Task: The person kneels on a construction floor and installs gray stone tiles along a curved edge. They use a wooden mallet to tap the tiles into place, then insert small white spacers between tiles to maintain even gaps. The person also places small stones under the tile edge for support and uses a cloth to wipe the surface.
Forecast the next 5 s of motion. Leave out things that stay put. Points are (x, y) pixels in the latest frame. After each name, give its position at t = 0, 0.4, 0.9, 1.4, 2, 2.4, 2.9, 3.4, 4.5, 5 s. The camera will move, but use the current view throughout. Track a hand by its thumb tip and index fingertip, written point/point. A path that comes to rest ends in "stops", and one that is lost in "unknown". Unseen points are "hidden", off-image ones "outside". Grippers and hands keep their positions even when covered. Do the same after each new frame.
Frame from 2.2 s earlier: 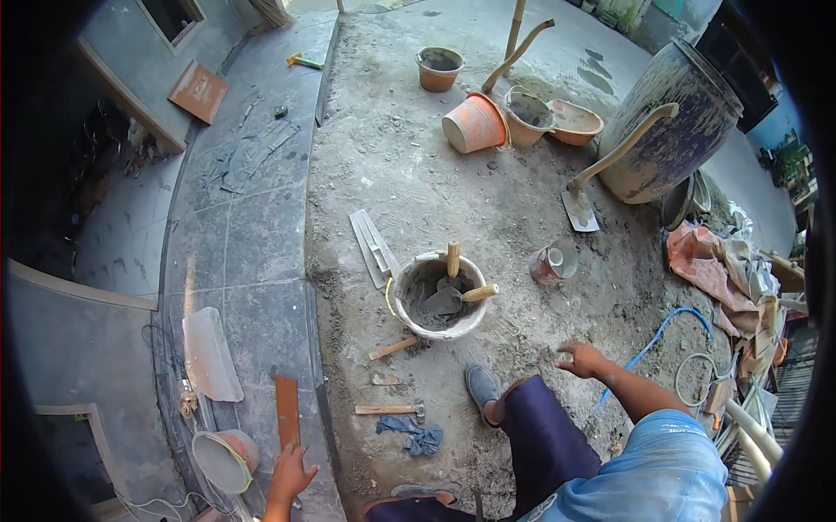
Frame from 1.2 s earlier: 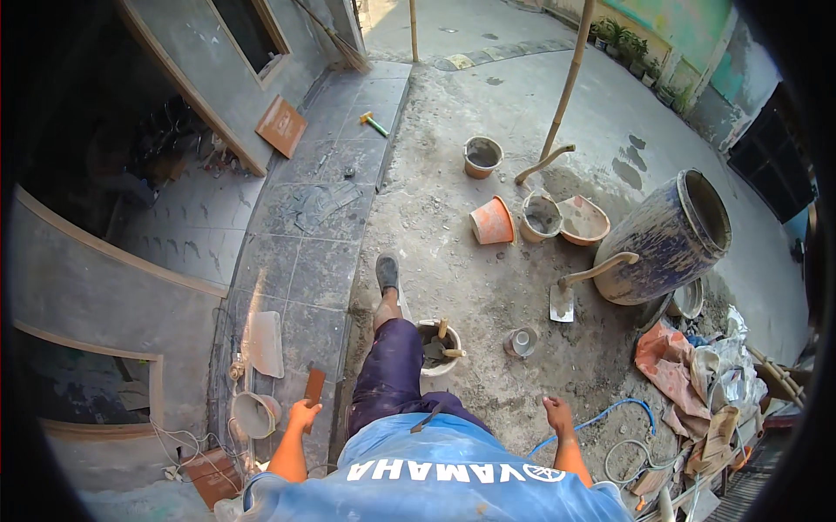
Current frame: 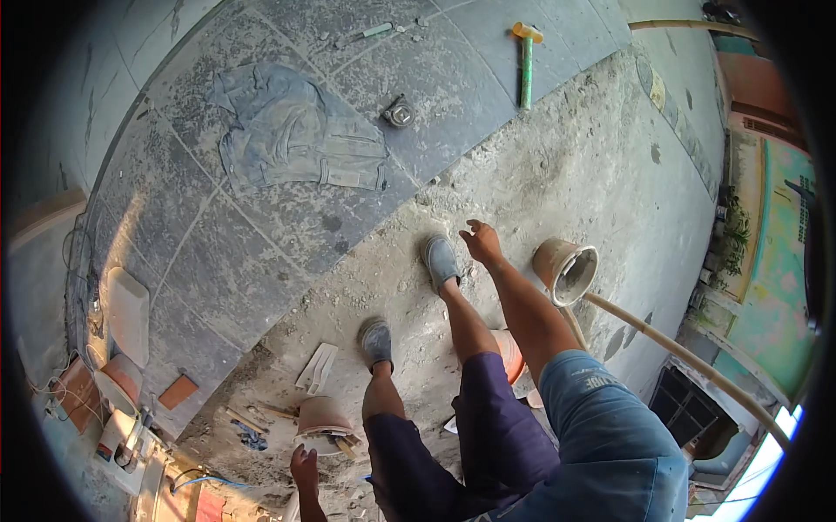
small white stone: hidden (439, 182) hidden hidden hidden hidden hidden hidden hidden (197, 408)
left hand: (317, 451)/(307, 445) (413, 501)/(405, 497) (430, 470)/(424, 467) (430, 483)/(425, 480) outside outside outside (207, 465)/(204, 461) (191, 408)/(188, 407) (195, 411)/(195, 410)
right hand: (465, 232)/(473, 221) (428, 191)/(431, 186) (490, 227)/(496, 230) (477, 289)/(468, 274) (289, 480)/(288, 472) (278, 472)/(274, 466) outside/(224, 514) (216, 456)/(217, 452) (199, 406)/(200, 402) (199, 409)/(200, 406)

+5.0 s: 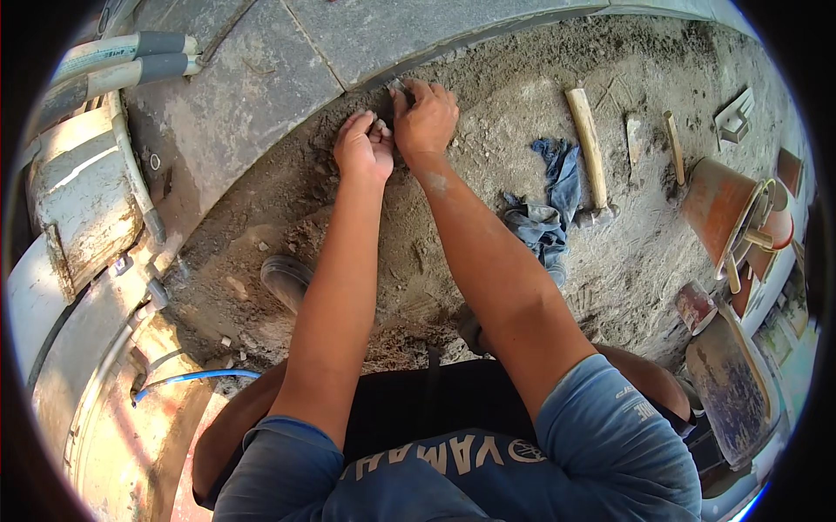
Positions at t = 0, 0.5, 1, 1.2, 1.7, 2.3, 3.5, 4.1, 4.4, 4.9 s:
left hand: (364, 109)/(360, 111) (363, 102)/(368, 95) (365, 103)/(369, 95) (366, 105)/(370, 95) (365, 108)/(369, 96) (365, 110)/(371, 96) (362, 116)/(373, 96) (364, 108)/(371, 93) (364, 113)/(369, 113) (429, 145)/(422, 132)
right hand: (403, 90)/(411, 86) (408, 94)/(418, 87) (403, 92)/(409, 87) (402, 94)/(406, 91) (400, 94)/(404, 92) (398, 94)/(403, 93) (397, 94)/(401, 97) (394, 97)/(407, 89) (428, 88)/(441, 82) (596, 80)/(600, 76)

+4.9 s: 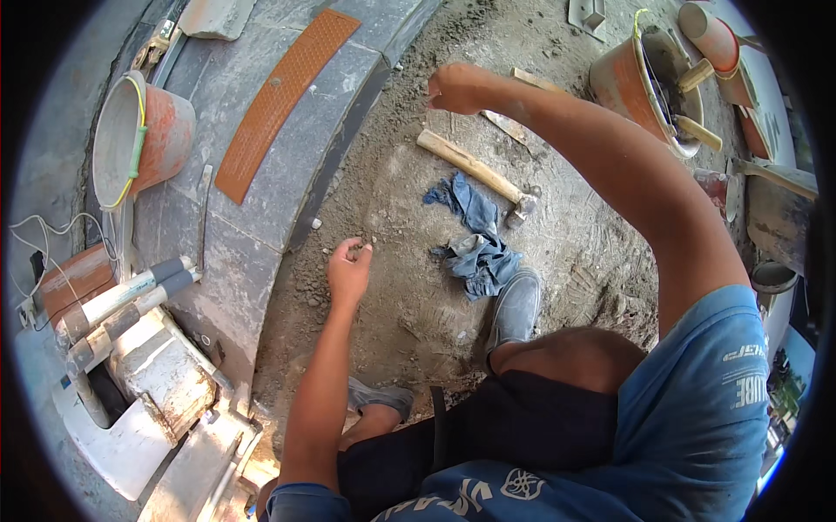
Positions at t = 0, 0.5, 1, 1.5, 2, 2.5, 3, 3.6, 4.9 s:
blue denim rag: (477, 239) (477, 253) (470, 236) (463, 258) (452, 282) (426, 298) (419, 220) (422, 207) (425, 222)
left hand: (366, 247)/(359, 241) (409, 271)/(395, 253) (473, 257)/(461, 244) (463, 258)/(456, 230) (419, 319)/(411, 238) (401, 311)/(385, 304) (300, 245)/(265, 230) stops
right hand: (433, 111)/(441, 101) (454, 215)/(457, 191) (485, 265)/(477, 247) (470, 247)/(465, 227) (441, 272)/(418, 260) (435, 296)/(420, 260) (386, 151)/(393, 142) (372, 112)/(380, 105) (320, 211)/(329, 210)

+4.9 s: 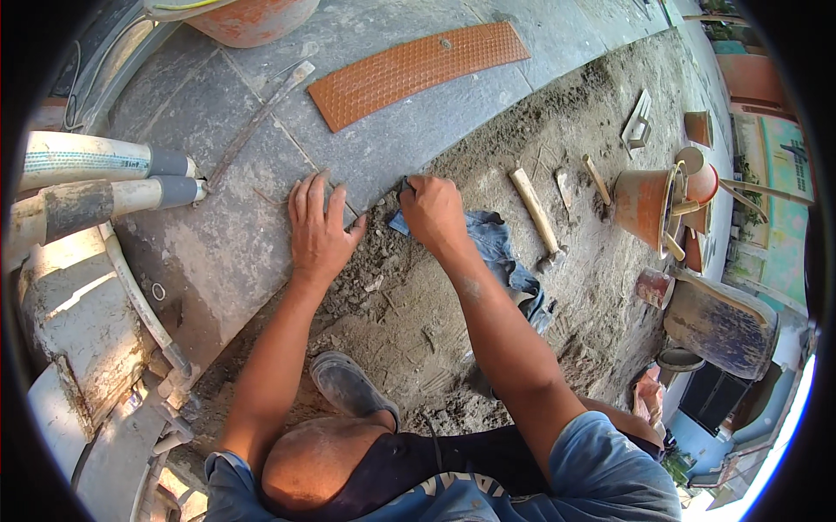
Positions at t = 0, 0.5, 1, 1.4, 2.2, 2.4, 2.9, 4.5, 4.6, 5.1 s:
blue denim rag: (490, 244) (440, 258) (456, 268) stops
left hand: (356, 216)/(345, 187) (322, 219)/(307, 189) (362, 210)/(348, 186) (356, 210)/(356, 190) (368, 192)/(364, 156) (376, 182)/(367, 147) (424, 156)/(419, 125) (467, 127)/(470, 106) stops
right hand: (411, 192)/(416, 195) (352, 301)/(352, 296) (416, 367)/(403, 335) (532, 326)/(531, 302) (526, 193)/(522, 192) (511, 146)/(503, 148) (499, 118)/(489, 113) (457, 140)/(444, 136) stops

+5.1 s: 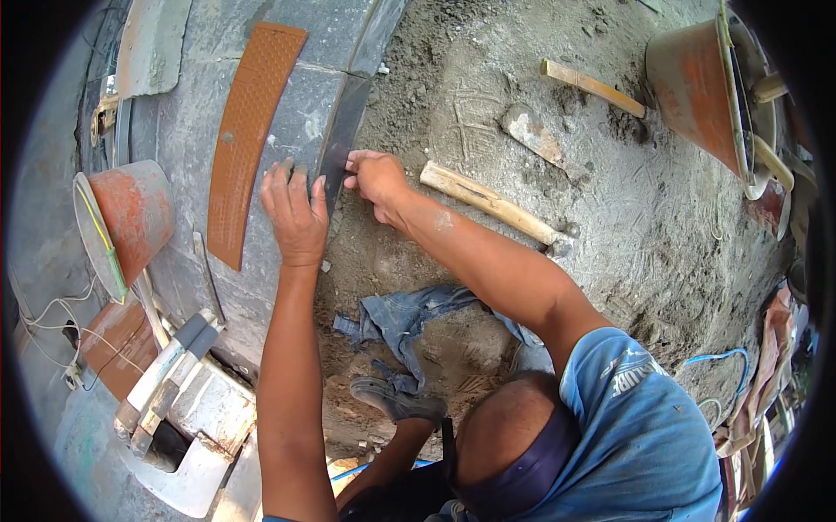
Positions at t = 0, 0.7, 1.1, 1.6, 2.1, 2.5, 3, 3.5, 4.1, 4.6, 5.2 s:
left hand: (319, 179)/(303, 165) (316, 187)/(305, 168) (316, 187)/(306, 169) (316, 184)/(289, 163) (315, 185)/(289, 167) (314, 191)/(283, 159) (314, 197)/(286, 161) (309, 194)/(283, 162) (314, 187)/(280, 161) (312, 192)/(282, 163) (304, 272)/(273, 259)

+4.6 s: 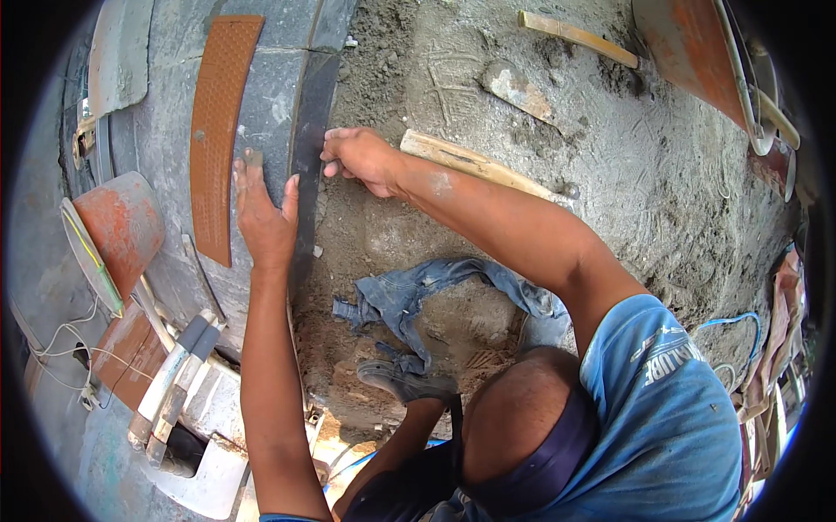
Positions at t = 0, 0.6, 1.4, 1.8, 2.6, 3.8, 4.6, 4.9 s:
left hand: (291, 179)/(256, 154) (295, 261)/(262, 251) (297, 256)/(267, 248) (303, 278)/(271, 269) (296, 285)/(270, 276) (297, 281)/(271, 272) (302, 258)/(273, 256) (300, 258)/(273, 256)
right hand: (326, 151)/(321, 144) (331, 150)/(327, 139) (339, 139)/(337, 129) (341, 137)/(337, 128) (331, 150)/(328, 139) (336, 148)/(334, 143) (339, 139)/(333, 131) (341, 139)/(334, 131)

